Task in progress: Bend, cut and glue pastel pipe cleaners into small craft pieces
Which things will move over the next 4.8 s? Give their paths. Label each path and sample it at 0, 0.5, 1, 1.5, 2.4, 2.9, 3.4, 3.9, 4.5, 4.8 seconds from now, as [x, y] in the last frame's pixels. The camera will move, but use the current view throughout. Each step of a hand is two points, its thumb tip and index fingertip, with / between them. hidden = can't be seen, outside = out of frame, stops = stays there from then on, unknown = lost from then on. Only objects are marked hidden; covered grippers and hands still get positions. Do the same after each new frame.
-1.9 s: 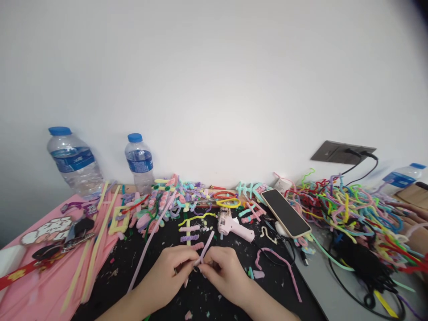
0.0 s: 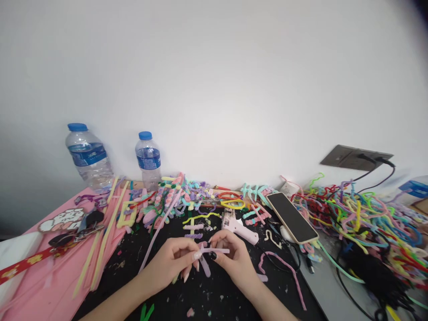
short lilac pipe cleaner piece: [207, 251] [211, 258] [211, 256] [208, 251] [206, 263] [202, 256] [202, 257] [203, 258] [203, 259] [206, 253]
left hand: [204, 252]/[199, 266] [207, 260]/[199, 271] [199, 260]/[197, 277] [203, 255]/[196, 269] [201, 261]/[201, 277] [204, 254]/[197, 269] [197, 257]/[195, 275] [196, 257]/[197, 273] [196, 256]/[192, 272] [198, 251]/[196, 266]
right hand: [209, 254]/[210, 247] [206, 256]/[205, 262] [206, 255]/[213, 268] [210, 257]/[209, 240] [209, 255]/[210, 269] [209, 257]/[202, 252] [206, 256]/[202, 259] [208, 256]/[207, 263] [209, 255]/[208, 265] [211, 252]/[210, 258]

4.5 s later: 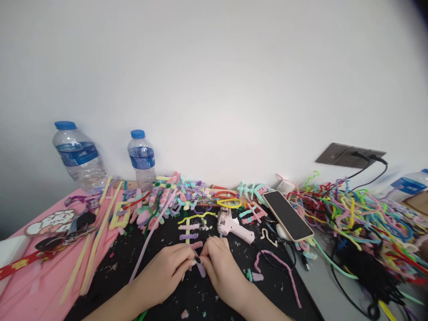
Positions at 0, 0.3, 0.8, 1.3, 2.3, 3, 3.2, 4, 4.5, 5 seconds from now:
short lilac pipe cleaner piece: [198, 259] [201, 253] [198, 251] [208, 258] [184, 220] [180, 218] [180, 217] [185, 220] [180, 216] [184, 225]
red and yellow handled scissors: [222, 198] [222, 198] [222, 198] [222, 198] [222, 198] [234, 189] [241, 180] [232, 221] [215, 240] [213, 244]
left hand: [191, 256]/[187, 272] [192, 251]/[190, 266] [196, 246]/[194, 261] [201, 259]/[194, 274] [184, 228]/[187, 234] [182, 225]/[183, 231] [182, 225]/[183, 232] [185, 229]/[186, 237] [180, 226]/[181, 232] [183, 230]/[182, 242]
right hand: [204, 255]/[203, 264] [205, 252]/[205, 258] [208, 249]/[206, 254] [200, 261]/[206, 269] [236, 199]/[226, 194] [252, 195]/[247, 190] [256, 189]/[253, 186] [228, 234]/[237, 235] [221, 250]/[224, 243] [222, 255]/[227, 251]

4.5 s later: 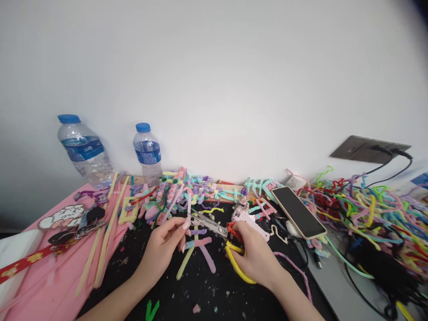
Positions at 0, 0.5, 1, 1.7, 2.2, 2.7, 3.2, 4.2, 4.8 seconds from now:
short lilac pipe cleaner piece: [189, 213] [194, 222] [195, 222] [192, 229] [193, 231] [192, 232] [193, 227] [191, 230] [192, 231]
red and yellow handled scissors: [227, 238] [225, 243] [227, 245] [227, 241] [226, 243] [226, 242] [233, 237] [224, 248] [226, 248]
left hand: [189, 223]/[191, 229] [193, 228]/[192, 239] [194, 229]/[192, 241] [193, 228]/[193, 237] [194, 230]/[191, 244] [194, 230]/[192, 242] [195, 229]/[195, 239] [193, 229]/[190, 243] [194, 229]/[193, 242]
right hand: [232, 247]/[234, 241] [232, 252]/[238, 249] [233, 254]/[243, 250] [230, 253]/[236, 245] [229, 252]/[234, 246] [230, 250]/[233, 246] [230, 244]/[242, 244] [221, 260]/[236, 253] [220, 260]/[238, 255]

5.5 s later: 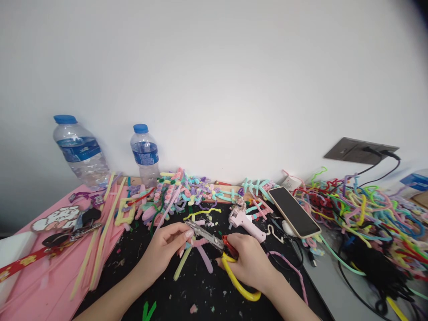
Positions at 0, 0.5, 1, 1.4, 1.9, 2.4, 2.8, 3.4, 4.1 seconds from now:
short lilac pipe cleaner piece: [191, 231] [192, 228] [190, 226] [193, 226] [192, 225] [185, 220] [186, 222] [185, 221] [187, 225]
red and yellow handled scissors: [224, 248] [227, 248] [246, 212] [247, 190] [242, 186] stops
left hand: [193, 231]/[192, 243] [193, 231]/[193, 242] [191, 228]/[193, 231] [192, 230]/[196, 230] [193, 230]/[195, 230] [185, 222]/[186, 226] [185, 224]/[188, 223] [187, 223]/[187, 227] [188, 226]/[191, 231]
right hand: [218, 261]/[236, 258] [223, 255]/[239, 256] [250, 218]/[251, 215] [259, 191]/[250, 184] [259, 188]/[251, 183] [244, 230]/[245, 216] [250, 229]/[247, 215] [248, 229]/[244, 216] [248, 231]/[242, 219]

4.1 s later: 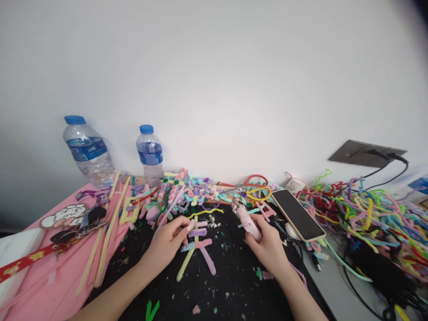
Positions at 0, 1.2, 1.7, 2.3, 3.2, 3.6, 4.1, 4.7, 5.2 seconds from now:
short lilac pipe cleaner piece: [191, 225] [178, 213] [189, 223] stops
pale pink glue gun: [246, 220] [247, 221] [240, 226] [231, 242] [234, 237] [234, 235] [234, 235] [235, 234] [230, 226]
left hand: [192, 225]/[194, 231] [175, 216]/[179, 216] [189, 226]/[192, 231] [188, 224]/[189, 228] [187, 224]/[192, 223] [187, 224]/[187, 228] [188, 228]/[181, 234] [186, 224]/[193, 223] [185, 221]/[187, 220]
right hand: [251, 233]/[246, 220] [250, 233]/[245, 222] [238, 240]/[235, 236] [232, 254]/[232, 255] [235, 251]/[232, 241] [234, 249]/[237, 244] [234, 248]/[237, 245] [234, 247]/[235, 243] [229, 237]/[236, 243]

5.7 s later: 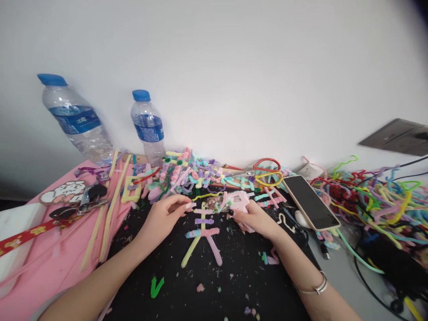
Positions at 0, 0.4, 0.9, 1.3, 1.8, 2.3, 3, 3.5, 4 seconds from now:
short lilac pipe cleaner piece: [191, 205] [190, 205] [189, 204] [183, 208] stops
pale pink glue gun: [232, 202] [261, 195] [244, 208] stops
left hand: [192, 204]/[192, 205] [188, 204]/[191, 204] [187, 203]/[189, 202] [183, 200]/[181, 211] [188, 210]/[189, 205] [180, 196]/[180, 204] [171, 182]/[173, 176] [124, 180]/[121, 180] unknown
right hand: [231, 212]/[237, 217] [261, 210]/[254, 197] [260, 220]/[250, 201] [261, 211]/[256, 196] [263, 208]/[258, 197] [266, 207]/[260, 198] [262, 208]/[254, 203] stops

